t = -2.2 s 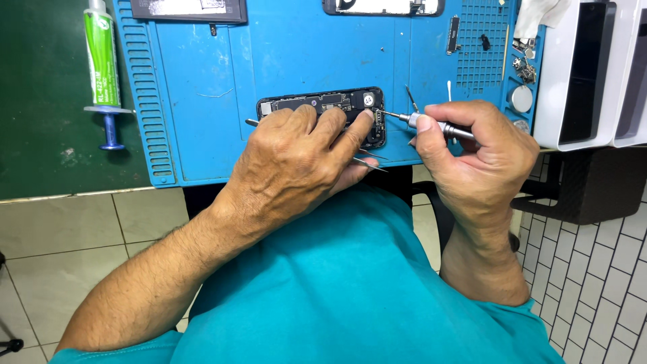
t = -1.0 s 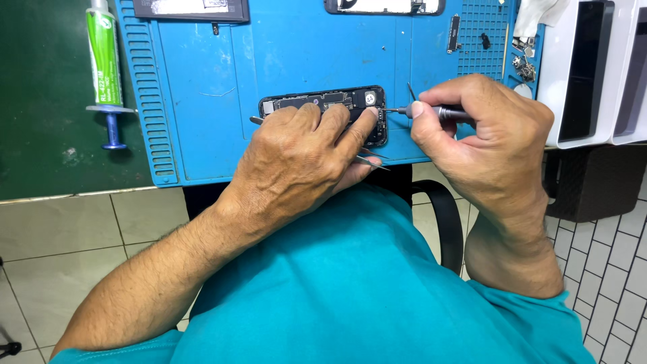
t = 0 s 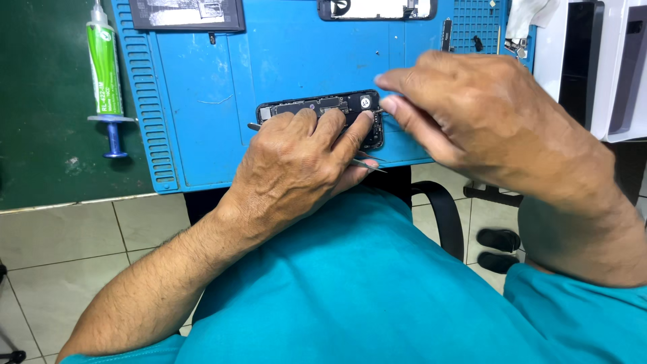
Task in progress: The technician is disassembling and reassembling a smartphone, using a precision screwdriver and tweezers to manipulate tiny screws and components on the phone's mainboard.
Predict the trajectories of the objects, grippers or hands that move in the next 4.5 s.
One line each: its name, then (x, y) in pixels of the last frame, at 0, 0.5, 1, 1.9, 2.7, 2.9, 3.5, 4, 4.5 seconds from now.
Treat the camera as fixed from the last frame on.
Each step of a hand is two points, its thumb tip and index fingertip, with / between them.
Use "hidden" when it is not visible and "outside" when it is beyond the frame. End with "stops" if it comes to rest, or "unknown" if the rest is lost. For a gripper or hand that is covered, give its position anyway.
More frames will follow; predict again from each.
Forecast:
silver precision screwdriver: (390, 110) (389, 109) (408, 103) (445, 89) (434, 118) (431, 118) (431, 117) (430, 118) (395, 109)
metal tweezers: (356, 160) (357, 165) (358, 165) (357, 163) (341, 113) (342, 112) (333, 112) (329, 114) (327, 115)
left hand: (378, 165)/(363, 108) (377, 169)/(362, 115) (379, 171)/(367, 112) (380, 171)/(367, 112) (331, 105)/(346, 97) (326, 105)/(349, 97) (324, 103)/(350, 97) (324, 108)/(347, 97) (330, 109)/(347, 98)
right hand: (390, 106)/(383, 83) (391, 101)/(397, 85) (380, 106)/(393, 68) (426, 93)/(430, 76) (420, 113)/(429, 106) (417, 114)/(428, 107) (417, 115)/(426, 108) (417, 115)/(425, 108) (397, 107)/(404, 99)

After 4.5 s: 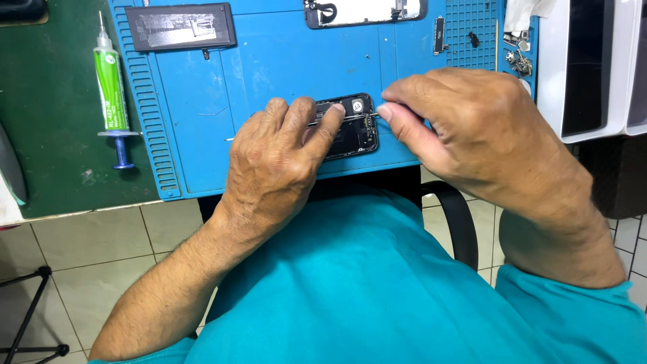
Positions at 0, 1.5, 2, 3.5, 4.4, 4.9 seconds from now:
silver precision screwdriver: (382, 113) (429, 95) (482, 131) (500, 133) (510, 130) (516, 133)
metal tweezers: (316, 122) (307, 123) (374, 184) (474, 56) (479, 36) (378, 124)
left hand: (319, 116)/(335, 105) (310, 113)/(332, 103) (389, 142)/(378, 110) (460, 14)/(479, 16) outside (366, 82)/(373, 73)
right hand: (384, 111)/(390, 103) (425, 103)/(426, 81) (478, 131)/(479, 110) (501, 138)/(497, 122) (516, 133)/(504, 120) (508, 153)/(512, 114)

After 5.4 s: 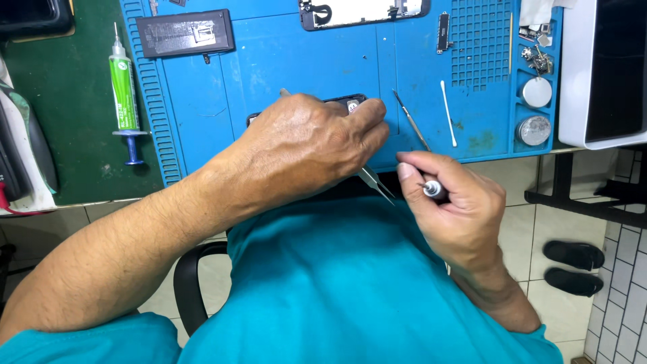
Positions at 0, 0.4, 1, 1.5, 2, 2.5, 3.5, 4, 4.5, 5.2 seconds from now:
silver precision screwdriver: (434, 189) (409, 197) (408, 196) (412, 197) (501, 68) (483, 30) (389, 101) (392, 95) (386, 101) (407, 135)
metal tweezers: (366, 176) (372, 175) (361, 168) (385, 105) (385, 103) (272, 125) (317, 194) (324, 187) (324, 192) (327, 194)
black rectangular vibration motor: (443, 32) (443, 32) (443, 32) (443, 32) (443, 32) (449, 25) hidden hidden hidden (357, 125)
left hand: (351, 121)/(351, 140) (368, 124)/(358, 141) (355, 115)/(343, 134) (375, 52)/(371, 61) (359, 52)/(372, 61) (260, 70)/(269, 71) (328, 151)/(330, 141) (333, 149)/(334, 134) (330, 148)/(345, 137) (328, 149)/(347, 141)
right hand: (402, 168)/(403, 158) (399, 167)/(387, 153) (396, 164)/(386, 152) (393, 170)/(389, 153) (481, 42)/(476, 19) (440, 48)/(456, 6) (349, 121)/(359, 122) (352, 118)/(361, 117) (348, 119)/(356, 119) (379, 128)/(365, 119)

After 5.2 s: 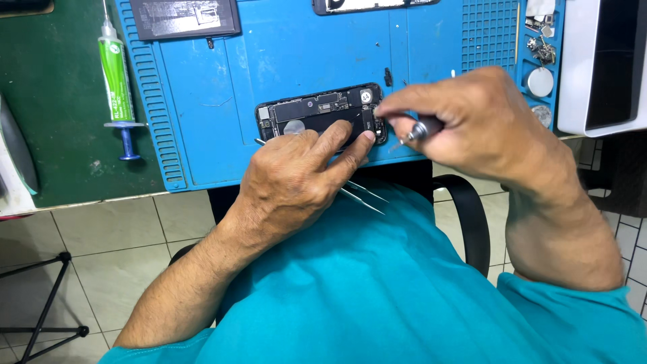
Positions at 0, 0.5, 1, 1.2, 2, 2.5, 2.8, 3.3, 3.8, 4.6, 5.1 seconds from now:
silver precision screwdriver: (425, 128) (418, 177) (416, 176) (413, 171) (414, 156) (410, 160) (408, 162) (407, 162) (406, 164) (398, 162) (400, 162)
metal tweezers: (347, 189) (349, 189) (350, 189) (351, 188) (324, 121) (326, 112) stops
left hand: (346, 143)/(366, 135) (348, 143)/(370, 130) (350, 146)/(369, 131) (344, 144)/(370, 131) (304, 119)/(312, 106) (305, 111)/(309, 109) (302, 108)/(306, 105) stops
right hand: (395, 121)/(381, 112) (397, 153)/(385, 130) (396, 152)/(386, 129) (392, 146)/(384, 126) (377, 137)/(386, 106) (377, 136)/(374, 121) (376, 138)/(374, 121) (379, 142)/(373, 119) (381, 140)/(372, 119) (373, 133)/(369, 116) (373, 135)/(370, 116)

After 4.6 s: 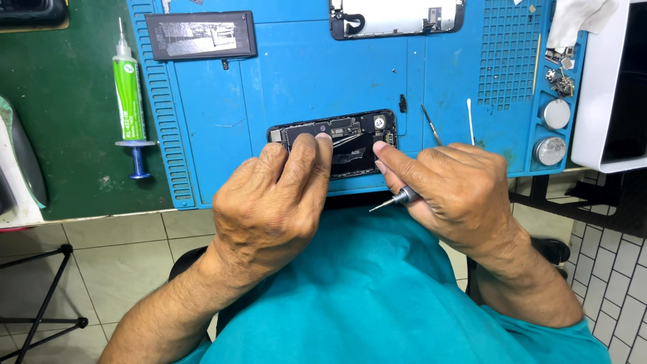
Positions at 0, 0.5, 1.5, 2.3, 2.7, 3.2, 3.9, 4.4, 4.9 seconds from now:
silver precision screwdriver: (406, 194) (408, 194) (395, 183) (394, 183) (395, 181) (438, 177) (422, 178) (418, 176) (409, 189)
right hand: (383, 162)/(380, 147) (383, 163)/(380, 147) (376, 149)/(393, 158) (377, 149)/(388, 164) (375, 151)/(383, 161) (403, 150)/(405, 135) (386, 157)/(385, 140) stops

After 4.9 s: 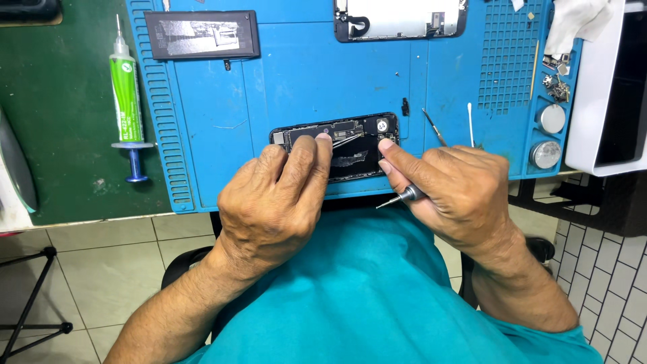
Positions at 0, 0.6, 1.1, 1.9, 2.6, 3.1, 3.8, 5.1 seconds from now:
silver precision screwdriver: (410, 193) (409, 195) (406, 196) (406, 197) (407, 196) (407, 196) (408, 196) (427, 186)
metal tweezers: (338, 143) (340, 144) (340, 147) (351, 152) (360, 150) (372, 145) (361, 151) (360, 202)
left hand: (317, 151)/(325, 134) (317, 149)/(325, 137) (319, 153)/(325, 139) (330, 156)/(338, 139) (338, 152)/(343, 137) (355, 146)/(353, 139) (348, 155)/(345, 148) (381, 205)/(379, 156)
right hand: (387, 158)/(385, 144) (385, 157)/(383, 143) (387, 154)/(385, 141) (388, 157)/(386, 143) (388, 158)/(387, 144) (390, 158)/(389, 144) (390, 156)/(387, 145) (397, 166)/(395, 148)

